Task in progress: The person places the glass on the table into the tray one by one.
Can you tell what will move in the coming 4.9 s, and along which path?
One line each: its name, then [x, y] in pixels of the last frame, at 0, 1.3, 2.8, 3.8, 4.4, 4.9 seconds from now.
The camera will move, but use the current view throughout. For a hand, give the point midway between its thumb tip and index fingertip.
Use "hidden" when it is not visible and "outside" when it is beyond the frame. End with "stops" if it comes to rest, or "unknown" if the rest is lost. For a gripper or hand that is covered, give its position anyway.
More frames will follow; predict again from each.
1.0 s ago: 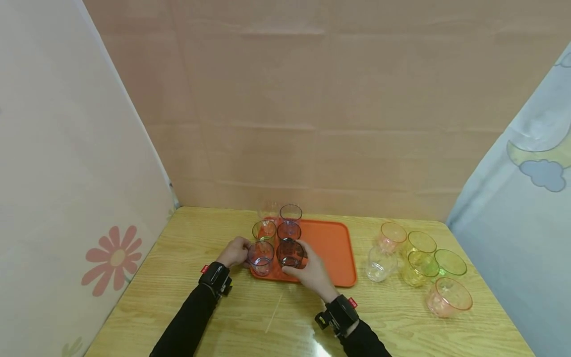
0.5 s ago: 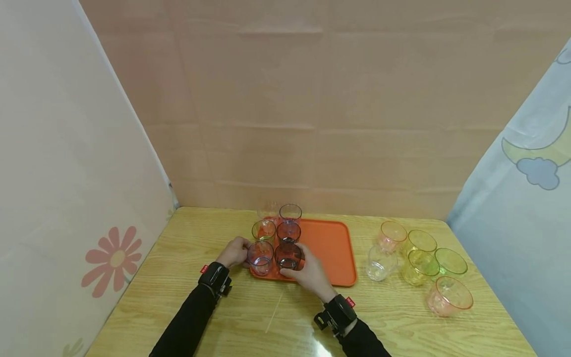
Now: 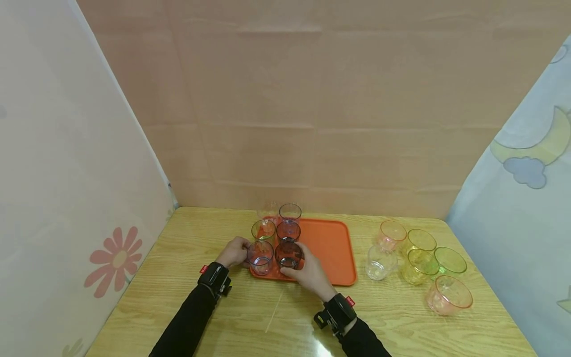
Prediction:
right hand: [291, 258] [298, 259] [378, 246] [384, 252] stops

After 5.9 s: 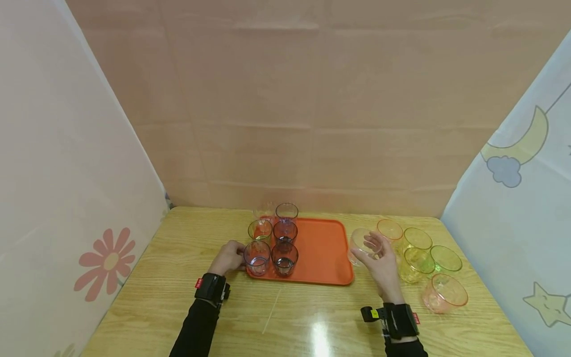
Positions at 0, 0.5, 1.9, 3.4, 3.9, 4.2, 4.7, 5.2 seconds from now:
clear glass: [361, 246] [351, 241] [319, 226] [308, 219] stops
right hand: [368, 243] [356, 235] [323, 222] [313, 216] [312, 216] [314, 215] [321, 211] unknown

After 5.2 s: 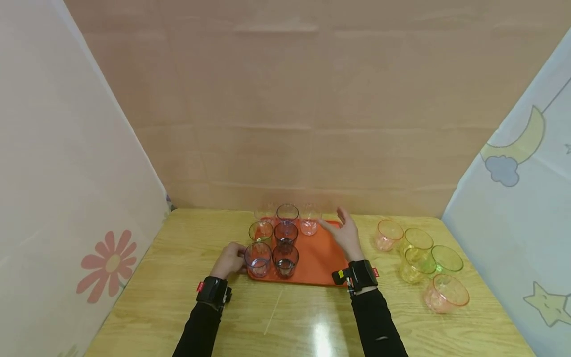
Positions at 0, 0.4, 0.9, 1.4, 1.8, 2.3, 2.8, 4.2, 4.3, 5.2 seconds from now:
pink glass: [445, 295] [445, 295] [445, 295] [445, 295] [445, 295] [445, 295] hidden [445, 294] [445, 293] [438, 271]

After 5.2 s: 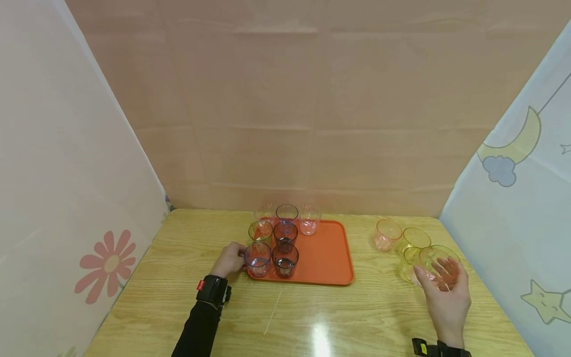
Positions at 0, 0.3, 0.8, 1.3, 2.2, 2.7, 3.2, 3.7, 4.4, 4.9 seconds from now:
pink glass: [436, 270] [401, 259] [366, 251] [351, 245] [330, 236] [321, 236] [313, 237] stops
right hand: [442, 264] [406, 255] [371, 247] [353, 241] [333, 229] [323, 231] [316, 234] stops

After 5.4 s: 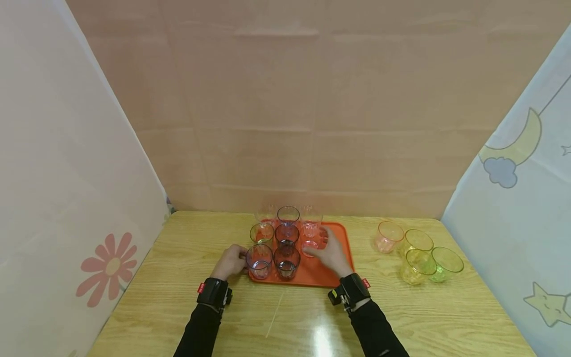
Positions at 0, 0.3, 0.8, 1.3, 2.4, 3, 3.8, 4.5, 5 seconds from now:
yellow glass: [418, 267] [418, 267] [418, 267] [418, 267] [418, 267] [418, 267] [418, 265] [400, 263] [395, 260]
right hand: [316, 238] [320, 238] [334, 239] [344, 241] [390, 242] [427, 247] [427, 259] [409, 258] [404, 257]

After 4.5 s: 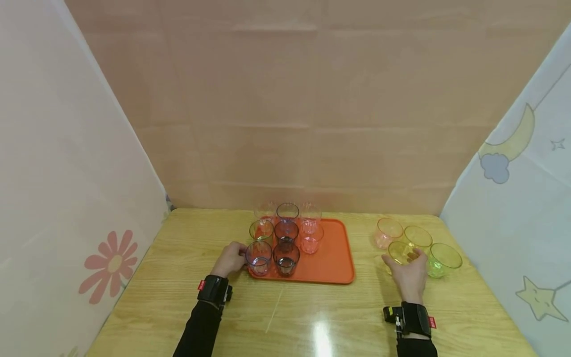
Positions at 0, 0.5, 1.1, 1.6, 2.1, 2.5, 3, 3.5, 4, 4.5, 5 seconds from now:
yellow glass: [399, 259] [395, 256] [381, 250] [364, 247] [341, 249] [332, 250] [321, 254] [317, 256] [314, 261] stops
right hand: [409, 255] [403, 254] [387, 245] [369, 244] [343, 248] [334, 250] [323, 253] [319, 256] [316, 260] unknown

